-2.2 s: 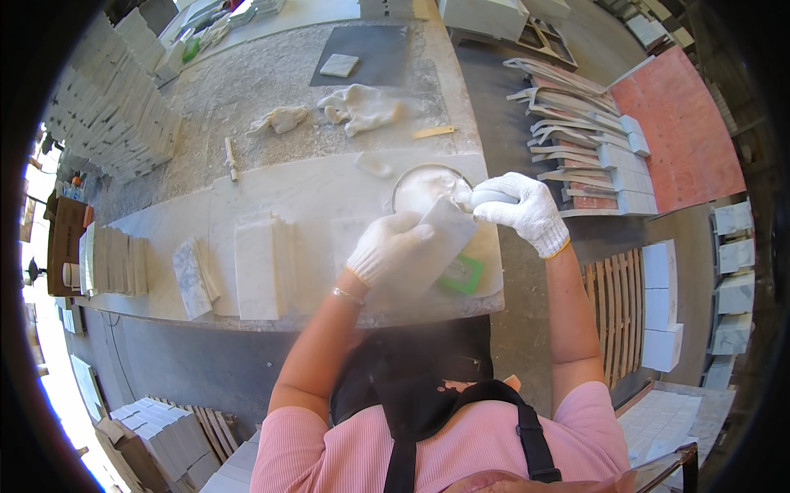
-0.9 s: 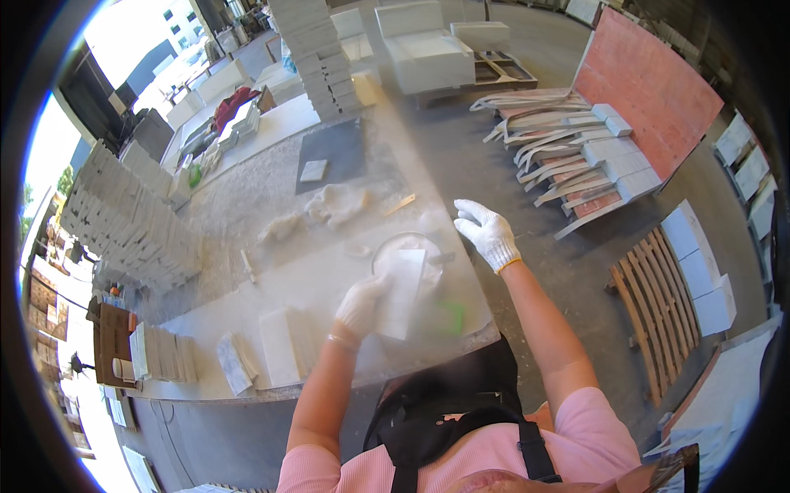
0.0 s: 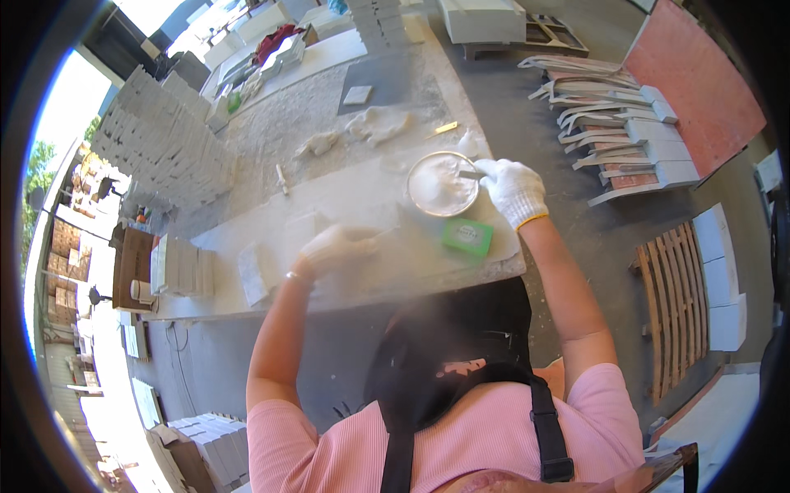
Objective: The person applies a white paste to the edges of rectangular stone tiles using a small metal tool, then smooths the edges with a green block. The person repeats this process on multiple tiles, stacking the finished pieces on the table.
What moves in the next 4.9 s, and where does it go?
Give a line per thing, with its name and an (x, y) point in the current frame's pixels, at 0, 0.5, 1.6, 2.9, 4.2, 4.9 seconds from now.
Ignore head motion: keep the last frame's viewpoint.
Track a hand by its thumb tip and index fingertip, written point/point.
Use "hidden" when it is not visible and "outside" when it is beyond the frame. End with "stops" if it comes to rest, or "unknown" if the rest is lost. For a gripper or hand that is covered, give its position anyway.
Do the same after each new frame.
white rectangular stone tile: (370, 253) (391, 260) (399, 264) (405, 264) (392, 249) (393, 236)
small flat metal blade: (473, 175) (446, 255) (436, 260) (444, 260) hidden (455, 240)
left hand: (375, 248)/(376, 239) (391, 254)/(395, 243) (405, 241)/(403, 217) (407, 232)/(406, 215) (400, 264)/(420, 233) (393, 244)/(390, 230)
right hand: (483, 183)/(479, 172) (458, 259)/(456, 259) (452, 261)/(447, 251) (456, 270)/(452, 255) (409, 299)/(407, 289) (465, 252)/(464, 245)

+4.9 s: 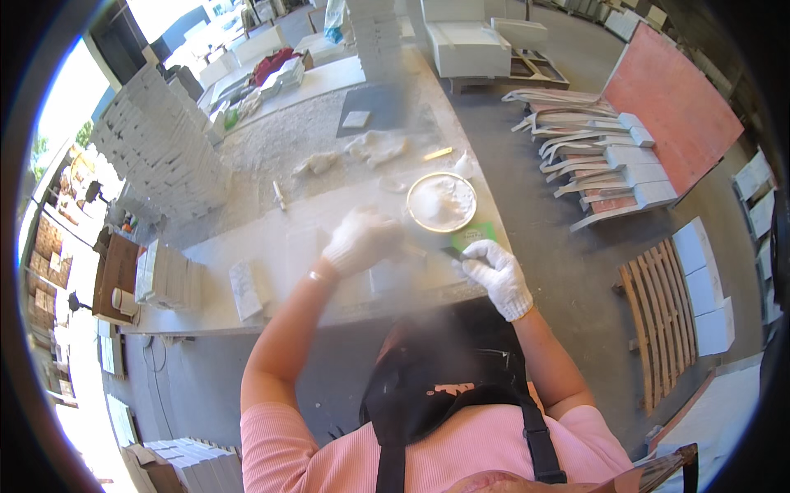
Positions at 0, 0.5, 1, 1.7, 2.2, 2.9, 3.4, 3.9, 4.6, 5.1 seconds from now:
white rectangular stone tile: (395, 250) (389, 258) (391, 261) (390, 262) (396, 261) (396, 261) (396, 261) (394, 260) (394, 274) (403, 276)
small flat metal blade: (454, 254) (421, 252) (415, 265) (417, 265) (423, 257) (425, 252) (435, 253) (424, 253) (453, 257) (429, 259)
left hand: (394, 258)/(393, 244) (392, 265)/(397, 252) (392, 262)/(398, 250) (395, 258)/(396, 251) (390, 260)/(399, 249) (387, 259)/(397, 249) (390, 257)/(397, 248) (389, 256)/(396, 248) (396, 289)/(399, 273) (411, 300)/(399, 254)
right hand: (465, 264)/(464, 257) (442, 249)/(429, 239) (437, 260)/(424, 250) (439, 262)/(427, 251) (442, 271)/(435, 251) (437, 268)/(433, 246) (448, 275)/(445, 250) (435, 270)/(432, 249) (464, 273)/(461, 255) (447, 269)/(440, 255)

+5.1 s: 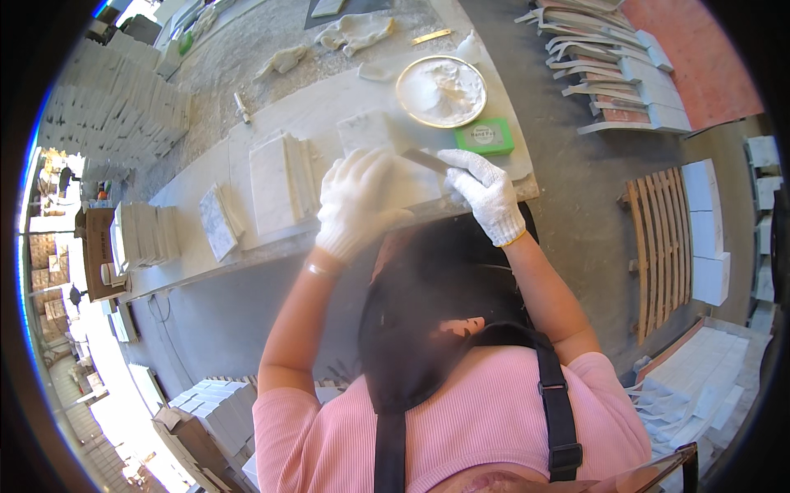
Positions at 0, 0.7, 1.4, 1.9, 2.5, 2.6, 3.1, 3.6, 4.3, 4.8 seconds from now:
small flat metal blade: (427, 161) (418, 154) (415, 165) (415, 164) (418, 175) (420, 179) (419, 180) (425, 185) (423, 184) (440, 157)
left hand: (407, 213)/(388, 157) (398, 213)/(384, 162) (391, 218)/(381, 163) (392, 219)/(382, 164) (391, 219)/(382, 163) (390, 219)/(381, 164) (393, 218)/(382, 163) (393, 219)/(383, 164) (396, 218)/(385, 163) (400, 216)/(386, 161)
right hand: (451, 175)/(442, 156) (431, 168)/(424, 148) (428, 178)/(419, 164) (430, 182)/(420, 169) (434, 191)/(424, 175) (435, 197)/(423, 180) (435, 198)/(423, 182) (440, 211)/(428, 194) (437, 201)/(426, 187) (462, 175)/(456, 151)

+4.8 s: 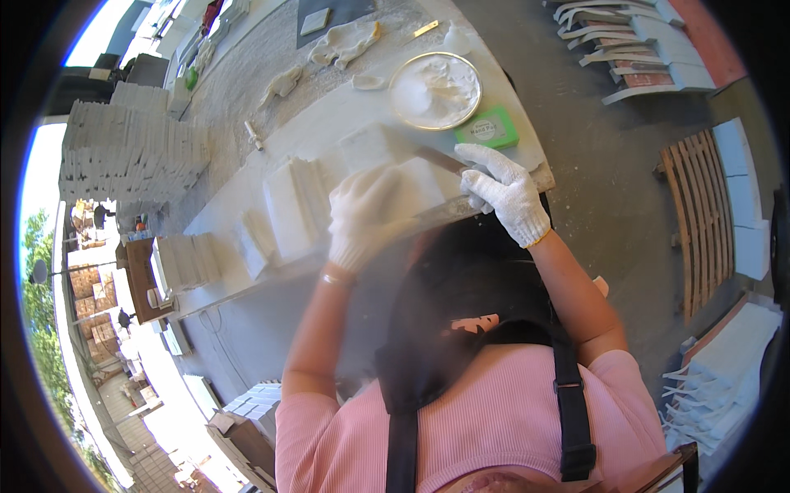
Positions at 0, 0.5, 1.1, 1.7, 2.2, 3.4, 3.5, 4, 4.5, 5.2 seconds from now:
white rectangular stone tile: (405, 189) (385, 186) (375, 104) (368, 68) (369, 166) (376, 194) stops
small flat metal blade: (442, 160) (478, 109) (451, 93) (472, 85) (450, 123) (422, 181) (429, 183) (429, 184) (426, 184) (420, 205)
left hand: (413, 223)/(391, 171) (408, 200)/(378, 154) (394, 119)/(374, 108) (386, 68)/(387, 43) (392, 194)/(368, 142) (408, 203)/(386, 155) (408, 202)/(386, 155) (410, 206)/(388, 157) (411, 205)/(387, 155) (410, 205)/(385, 149)
right hand: (467, 175)/(458, 151) (494, 114)/(490, 102) (469, 93)/(464, 89) (487, 97)/(483, 78) (477, 141)/(469, 123) (444, 184)/(425, 166) (454, 193)/(439, 174) (449, 200)/(437, 176) (446, 200)/(434, 176) (442, 215)/(425, 191)

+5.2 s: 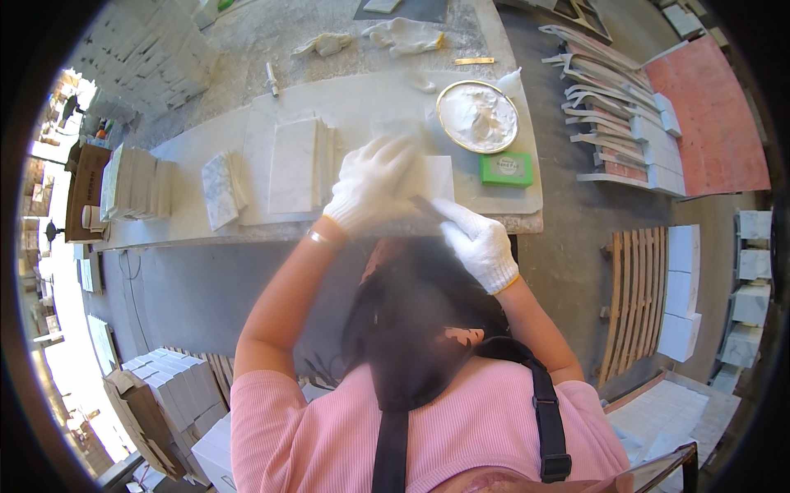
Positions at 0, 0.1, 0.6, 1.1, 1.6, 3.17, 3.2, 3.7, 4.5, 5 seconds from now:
white rectangular stone tile: (404, 181) (403, 181) (404, 182) (404, 182) (403, 183) (407, 180) (410, 182) (515, 198) (516, 205) (515, 205)
small flat metal blade: (430, 210) (454, 217) (492, 205) (491, 192) (514, 191) (508, 144) stops
green sanding block: (506, 169) (506, 169) (506, 169) (506, 169) (506, 169) (510, 180) (517, 182) (573, 224) (554, 202) (555, 200)
left hand: (416, 207)/(415, 147) (415, 212)/(412, 144) (452, 280)/(471, 230) (481, 222)/(473, 197) (432, 180)/(427, 175) (426, 182)/(422, 169) (428, 183)/(423, 171) (528, 201)/(521, 191) (516, 233)/(517, 185) (515, 235)/(517, 189)
right hand: (446, 225)/(439, 198) (472, 236)/(463, 215) (502, 227)/(499, 202) (492, 226)/(498, 184) (518, 223)/(525, 183) (513, 203)/(528, 177) (517, 203)/(533, 178) (586, 231)/(579, 214) (553, 203)/(555, 187) (552, 212)/(564, 190)

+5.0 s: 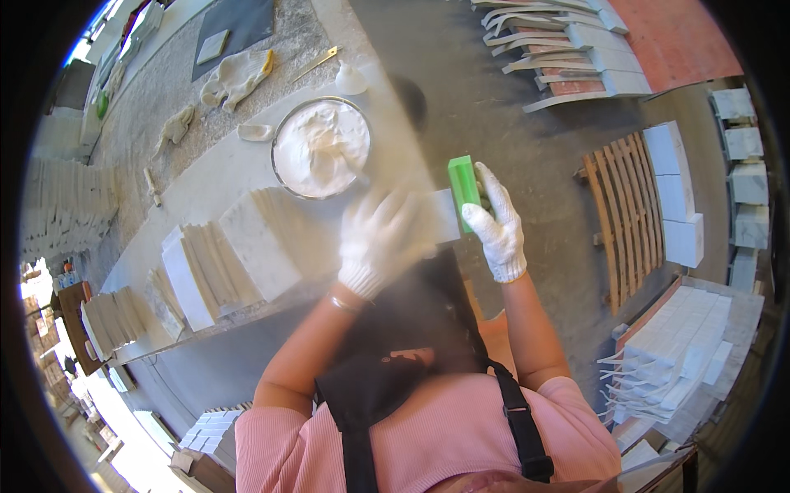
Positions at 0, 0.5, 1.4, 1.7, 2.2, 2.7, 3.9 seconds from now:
green sanding block: (465, 192) (458, 189) (458, 189) (455, 187) (460, 197) (470, 198) (478, 214)
left hand: (427, 251)/(411, 199) (426, 249)/(410, 197) (424, 248)/(406, 198) (425, 248)/(407, 197) (422, 254)/(411, 202) (422, 255)/(412, 203) (416, 230)/(411, 184)
right hand: (466, 208)/(479, 169) (456, 208)/(466, 171) (463, 197)/(461, 166) (457, 196)/(459, 164) (464, 204)/(473, 174) (461, 213)/(478, 175) (493, 225)/(477, 185)

